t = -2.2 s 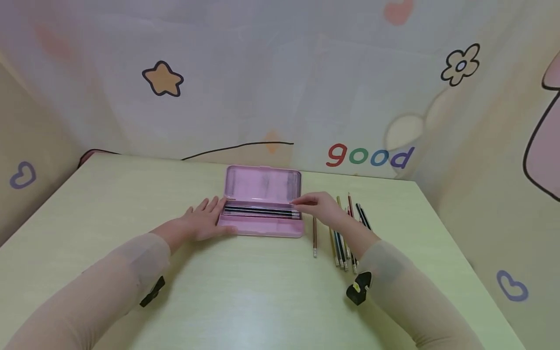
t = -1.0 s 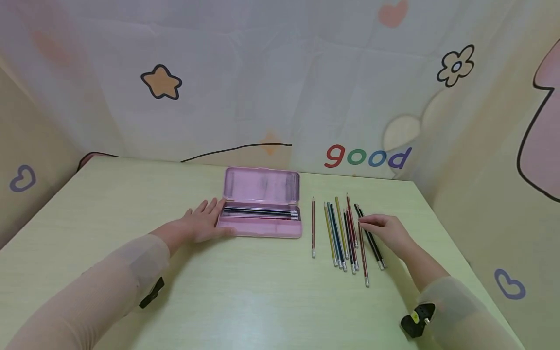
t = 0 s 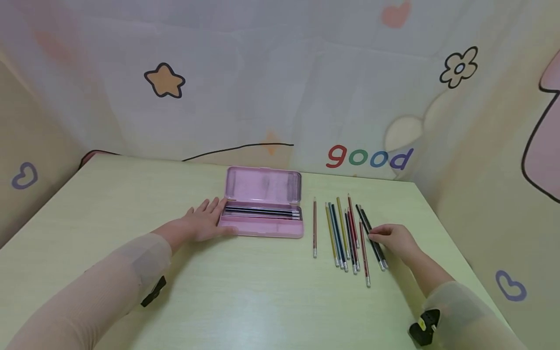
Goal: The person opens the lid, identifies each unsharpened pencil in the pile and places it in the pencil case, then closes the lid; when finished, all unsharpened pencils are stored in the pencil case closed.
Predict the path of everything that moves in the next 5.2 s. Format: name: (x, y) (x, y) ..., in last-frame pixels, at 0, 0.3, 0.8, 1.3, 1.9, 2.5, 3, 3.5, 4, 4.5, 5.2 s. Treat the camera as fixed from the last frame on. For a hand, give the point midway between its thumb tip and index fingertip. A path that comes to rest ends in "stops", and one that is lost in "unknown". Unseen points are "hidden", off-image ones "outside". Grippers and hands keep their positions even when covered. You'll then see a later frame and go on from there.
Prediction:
dark unsharpened pencil: (370, 237) (368, 236) (368, 236) (369, 233) (368, 213) (339, 207) (314, 204) (295, 202) (279, 202) (268, 204) (256, 206)
right hand: (366, 231) (367, 234) (366, 236) (369, 236) (370, 217) (354, 215) (333, 212) (316, 210) (302, 207) (292, 208) (281, 209)

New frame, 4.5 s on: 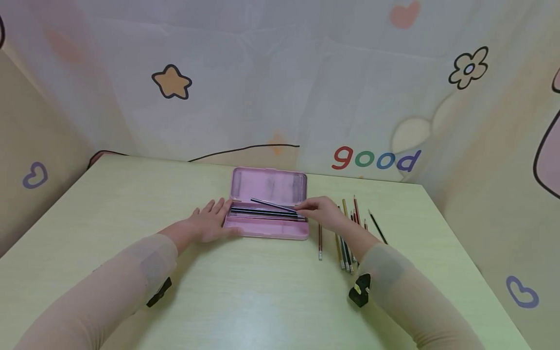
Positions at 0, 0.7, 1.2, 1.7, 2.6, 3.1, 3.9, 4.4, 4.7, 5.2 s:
dark unsharpened pencil: (274, 205) (262, 208) (261, 211) (263, 212) (267, 213) stops
yellow unsharpened pencil: (346, 209) (346, 209) (346, 209) (346, 209) (346, 209) (346, 209) (346, 209) (346, 209) (349, 230) (348, 229)
right hand: (298, 209) (286, 210) (278, 211) (280, 208) (310, 207) (330, 208) (350, 215) (351, 225) (349, 229) (348, 232)

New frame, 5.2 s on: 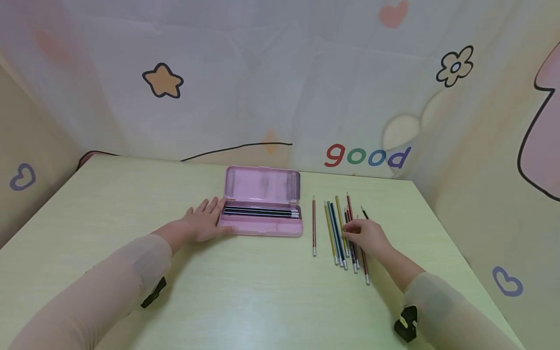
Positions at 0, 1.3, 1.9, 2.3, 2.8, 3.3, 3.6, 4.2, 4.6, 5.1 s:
yellow unsharpened pencil: (341, 226) (344, 210) (337, 209) (336, 202) (327, 204) (315, 207) (304, 209) (277, 216) (270, 215) (262, 214)
right hand: (341, 228) (346, 219) (352, 212) (355, 208) (348, 208) (336, 208) (326, 209) (304, 208) (296, 205) (288, 204)

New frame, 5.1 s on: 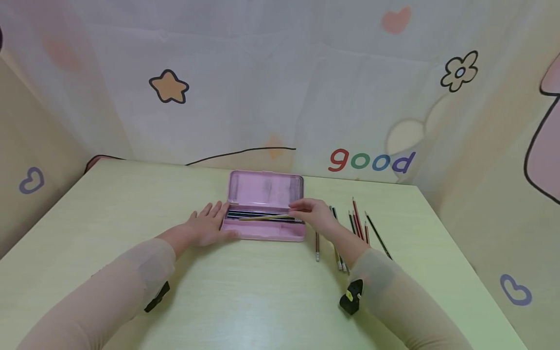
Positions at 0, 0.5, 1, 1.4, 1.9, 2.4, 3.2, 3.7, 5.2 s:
blue striped unsharpened pencil: (335, 214) (335, 214) (335, 214) (335, 214) (335, 214) (335, 214) (335, 214) (335, 214) (339, 231)
teal pencil: (342, 262) (342, 262) (342, 262) (342, 262) (342, 262) (342, 262) (342, 262) (342, 262) (339, 241)
yellow pencil with eraser: (338, 257) (338, 257) (338, 257) (338, 257) (338, 257) (338, 257) (338, 257) (338, 257) (329, 239)
right hand: (292, 208) (284, 208) (282, 209) (287, 209) (302, 215) (321, 221) (339, 229) (343, 233) (344, 233)

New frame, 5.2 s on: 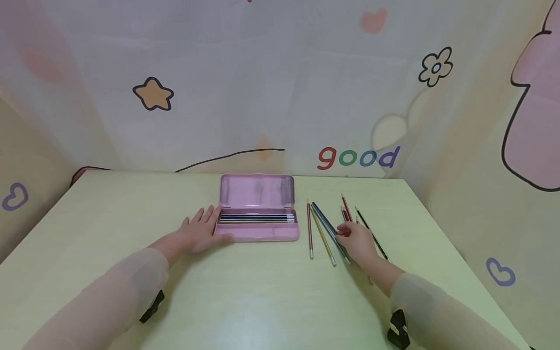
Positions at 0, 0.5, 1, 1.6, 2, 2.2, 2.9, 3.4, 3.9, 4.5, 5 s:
blue striped unsharpened pencil: (332, 227) (329, 218) (322, 217) (309, 213) (301, 215) (295, 218) (277, 217) (266, 216) (257, 215) (251, 215) (251, 215)
right hand: (336, 229) (339, 224) (337, 222) (327, 219) (321, 218) (316, 220) (301, 215) (290, 213) (281, 213) (274, 212) (269, 214)

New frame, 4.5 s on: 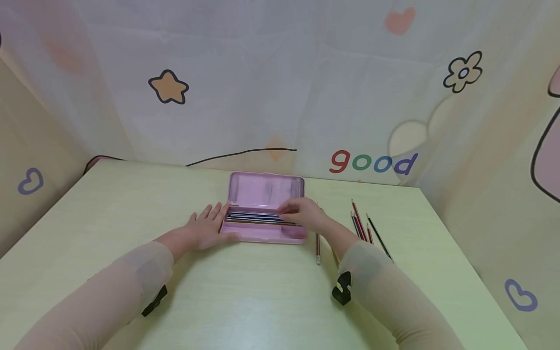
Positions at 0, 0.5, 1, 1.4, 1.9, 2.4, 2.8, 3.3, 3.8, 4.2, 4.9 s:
right hand: (281, 213) (277, 215) (278, 214) (285, 215) (297, 216) (312, 219) (324, 223) (330, 227) (334, 229) (337, 231) (344, 237)

